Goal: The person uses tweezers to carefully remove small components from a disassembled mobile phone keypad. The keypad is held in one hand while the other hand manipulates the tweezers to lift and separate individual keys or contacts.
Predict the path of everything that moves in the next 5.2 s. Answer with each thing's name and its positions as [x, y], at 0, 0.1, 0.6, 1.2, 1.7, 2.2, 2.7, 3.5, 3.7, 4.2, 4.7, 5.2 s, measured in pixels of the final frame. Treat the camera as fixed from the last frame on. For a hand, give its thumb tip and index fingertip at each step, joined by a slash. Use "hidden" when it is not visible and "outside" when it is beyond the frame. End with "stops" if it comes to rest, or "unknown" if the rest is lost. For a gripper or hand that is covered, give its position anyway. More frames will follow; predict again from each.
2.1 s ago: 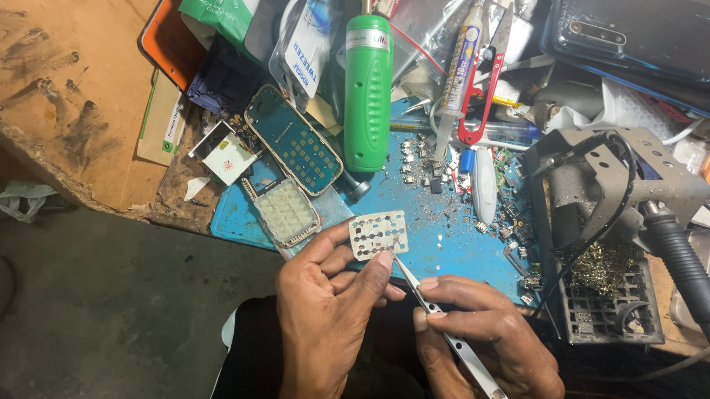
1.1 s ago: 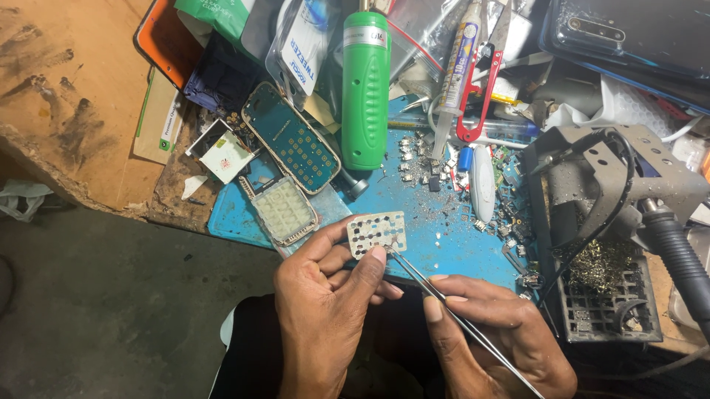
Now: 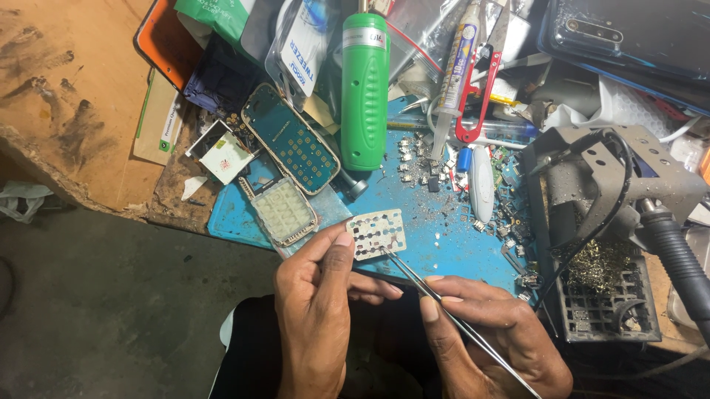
metal tweezers: [466, 328] [461, 325] [463, 328] [460, 326] [459, 326] [463, 328] [457, 328] [507, 332] [506, 337] [503, 352] [501, 354] [508, 353]
right hand: [432, 303]/[448, 298] [431, 303]/[445, 298] [433, 302]/[450, 299] [432, 302]/[448, 300] [431, 303]/[448, 301] [432, 303]/[450, 301] [426, 302]/[443, 300] [485, 304]/[509, 312] [479, 299]/[498, 308] [473, 312]/[492, 325] [466, 317]/[484, 326] [475, 314]/[491, 321]

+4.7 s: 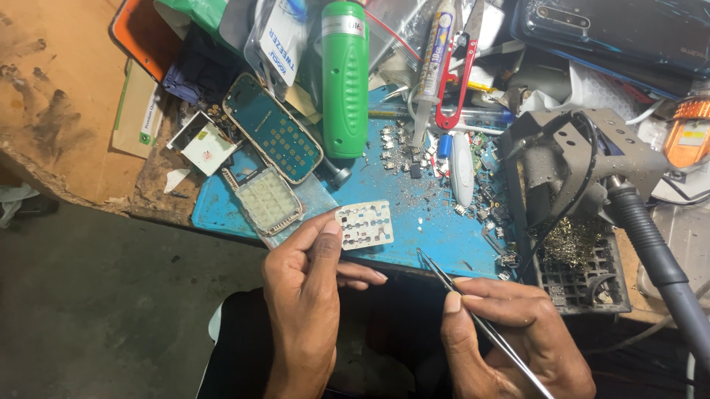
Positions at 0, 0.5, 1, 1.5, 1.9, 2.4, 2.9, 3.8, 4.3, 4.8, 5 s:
metal tweezers: [488, 329] [494, 327] [471, 316] [470, 310] [474, 308] [476, 302] [479, 303] [476, 309] stops
left hand: [332, 221]/[356, 212] [332, 222]/[355, 213] [339, 224]/[361, 217] [340, 224]/[362, 219] [340, 225]/[363, 221] [340, 226]/[362, 220] [343, 227]/[362, 218] [378, 248]/[358, 206] [363, 233]/[363, 212] [339, 223]/[362, 219] [339, 223]/[361, 219]
right hand: [453, 296]/[471, 304] [462, 293]/[477, 298] [438, 287]/[454, 292] [435, 282]/[451, 286] [438, 279]/[451, 284] [446, 274]/[458, 282] [449, 273]/[460, 282] [446, 278]/[457, 286] [448, 279]/[464, 286] [443, 284]/[457, 287] [440, 285]/[455, 289]

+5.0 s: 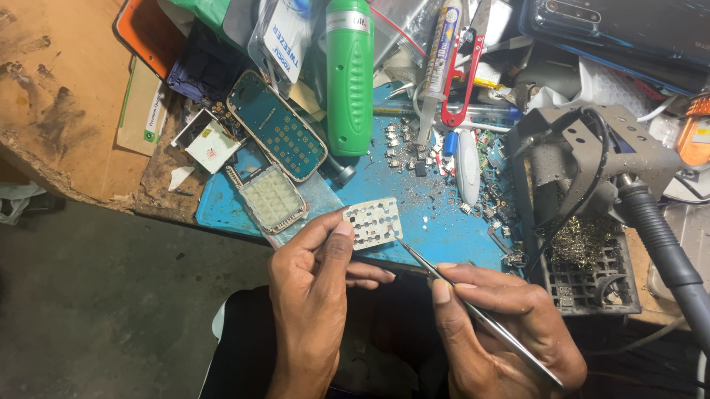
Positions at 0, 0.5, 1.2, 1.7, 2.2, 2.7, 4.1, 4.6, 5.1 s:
metal tweezers: [479, 313] [470, 309] [472, 314] [474, 315] [470, 313] [474, 316] [471, 318] stops
right hand: [445, 283]/[461, 287] [434, 280]/[450, 284] [435, 281]/[451, 285] [436, 283]/[452, 285] [435, 283]/[451, 287] [437, 283]/[454, 287] [432, 284]/[450, 288] [432, 285]/[450, 290] [426, 289]/[445, 292]

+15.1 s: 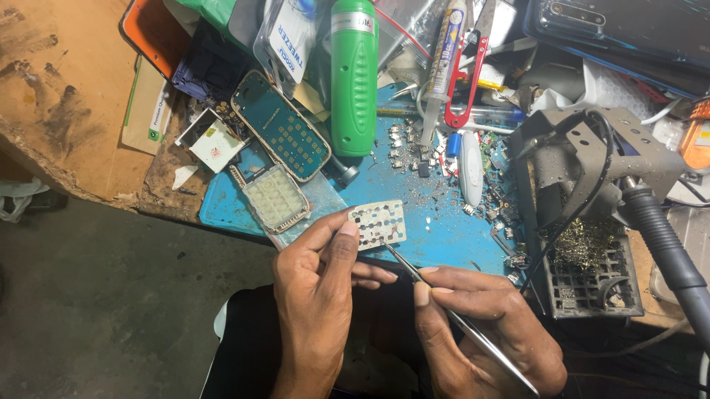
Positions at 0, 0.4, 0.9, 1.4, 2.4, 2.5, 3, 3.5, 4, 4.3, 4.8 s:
metal tweezers: [461, 319] [469, 321] [472, 317] [472, 317] [457, 316] [458, 317] [455, 316] [445, 318] [443, 317] [442, 317] [450, 320]
right hand: [423, 288]/[440, 293] [429, 291]/[446, 294] [432, 286]/[450, 290] [432, 286]/[449, 291] [418, 288]/[436, 293] [418, 289]/[436, 294] [414, 288]/[434, 293] [405, 290]/[424, 292] [404, 289]/[422, 294] [400, 287]/[421, 292] [409, 292]/[428, 295]

